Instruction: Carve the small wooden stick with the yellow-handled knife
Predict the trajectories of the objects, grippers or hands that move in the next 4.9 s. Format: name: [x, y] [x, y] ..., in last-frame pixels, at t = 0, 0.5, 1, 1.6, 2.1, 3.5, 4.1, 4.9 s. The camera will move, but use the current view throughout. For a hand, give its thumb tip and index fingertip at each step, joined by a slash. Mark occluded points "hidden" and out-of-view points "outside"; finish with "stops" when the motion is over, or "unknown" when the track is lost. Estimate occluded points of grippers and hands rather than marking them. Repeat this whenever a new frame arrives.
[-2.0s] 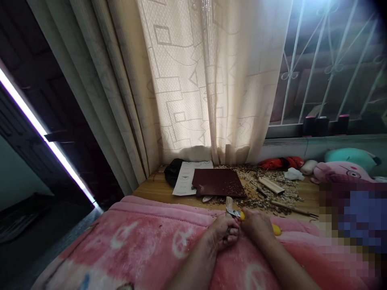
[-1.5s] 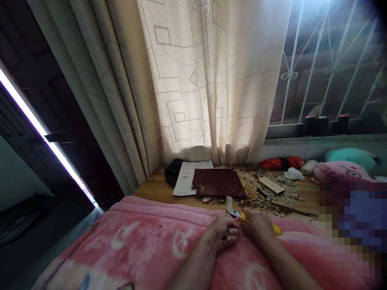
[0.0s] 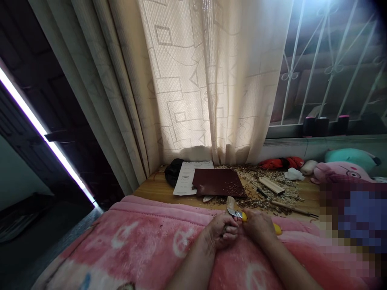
left hand: [235, 226]/[237, 222] [237, 229]/[239, 222] [235, 228]/[236, 221] [237, 228]/[240, 221] [236, 229]/[238, 220] [238, 230]/[242, 224] [238, 228]/[242, 229] [237, 230]/[241, 227]

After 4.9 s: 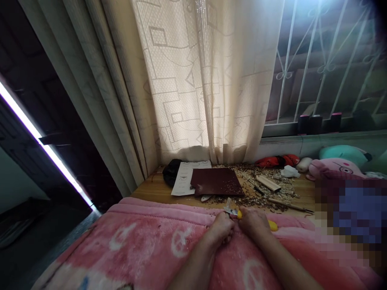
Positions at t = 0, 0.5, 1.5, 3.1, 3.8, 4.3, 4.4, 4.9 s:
small wooden stick: [228, 207] [229, 209] [231, 203] [237, 213] [220, 197] stops
yellow-handled knife: [241, 214] [241, 212] [248, 209] [256, 204] [242, 207] [247, 207] stops
right hand: [240, 215]/[241, 215] [240, 213]/[242, 214] [246, 213]/[248, 212] [247, 202]/[245, 198] [235, 207]/[232, 201] [240, 204]/[238, 200] [240, 204]/[239, 200] [244, 205]/[247, 206]

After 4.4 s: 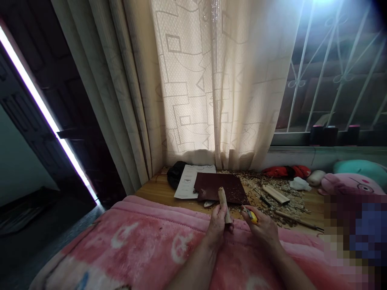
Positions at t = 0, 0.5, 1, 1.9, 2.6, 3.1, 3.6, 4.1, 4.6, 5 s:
small wooden stick: [224, 205] [227, 205] [228, 210] [229, 210] stops
yellow-handled knife: [253, 217] [253, 215] [249, 217] [245, 223] [245, 225] [245, 225] [245, 224] [254, 217] [245, 223] [244, 223]
left hand: [225, 205]/[227, 211] [231, 210]/[231, 212] [237, 222]/[235, 218] [236, 226]/[235, 219] [237, 229]/[236, 221] [239, 229]/[237, 221] unknown
right hand: [245, 214]/[244, 209] [249, 215]/[252, 216] [250, 222]/[246, 215] [250, 228]/[245, 223] [247, 228]/[246, 227] [247, 226]/[247, 226] [244, 226]/[246, 225] [256, 220]/[256, 220] [247, 225]/[247, 225] [245, 225]/[245, 226]

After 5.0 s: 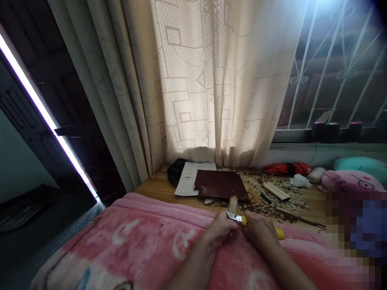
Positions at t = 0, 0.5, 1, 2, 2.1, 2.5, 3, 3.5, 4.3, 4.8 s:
yellow-handled knife: [245, 220] [245, 221] [251, 215] [251, 215] [250, 215] [247, 222] stops
left hand: [239, 229]/[237, 223] [241, 228]/[238, 219] [237, 228]/[236, 219] [241, 227]/[243, 218] [240, 228]/[244, 218] [242, 228]/[241, 216] [241, 229]/[241, 217] [240, 228]/[240, 217] [237, 229]/[239, 220] [238, 230]/[241, 220]
right hand: [246, 222]/[246, 222] [245, 222]/[245, 222] [251, 217]/[253, 219] [250, 216]/[252, 218] [249, 217]/[251, 218] [246, 224]/[247, 224] stops

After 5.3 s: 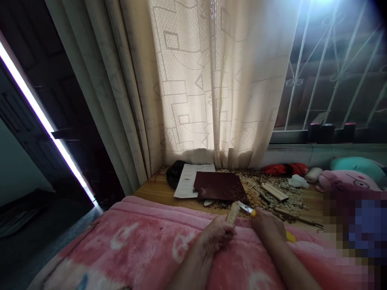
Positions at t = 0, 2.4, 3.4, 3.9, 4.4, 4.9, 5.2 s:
yellow-handled knife: [254, 213] [246, 221] [252, 215] [245, 221] [245, 221] [254, 213] [254, 212]
right hand: [255, 218]/[255, 220] [245, 221]/[247, 222] [253, 218]/[253, 219] [245, 222]/[246, 223] [247, 221]/[247, 222] [254, 214]/[255, 218] [255, 214]/[256, 218]

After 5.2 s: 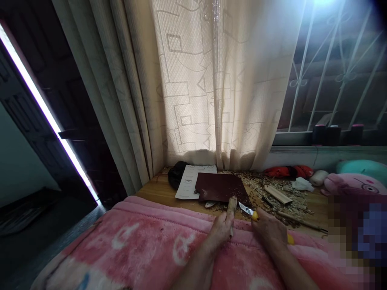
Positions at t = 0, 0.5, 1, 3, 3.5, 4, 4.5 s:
yellow-handled knife: [256, 215] [254, 216] [247, 223] [251, 220] [248, 223] [252, 219] [252, 219]
left hand: [234, 212]/[233, 225] [236, 220]/[233, 220] [240, 224]/[236, 222] [240, 225]/[238, 225] [238, 227]/[238, 227] [235, 228]/[237, 230] [231, 231]/[235, 231]
right hand: [256, 217]/[257, 221] [255, 218]/[256, 221] [250, 226]/[248, 222] [251, 223]/[251, 225] stops

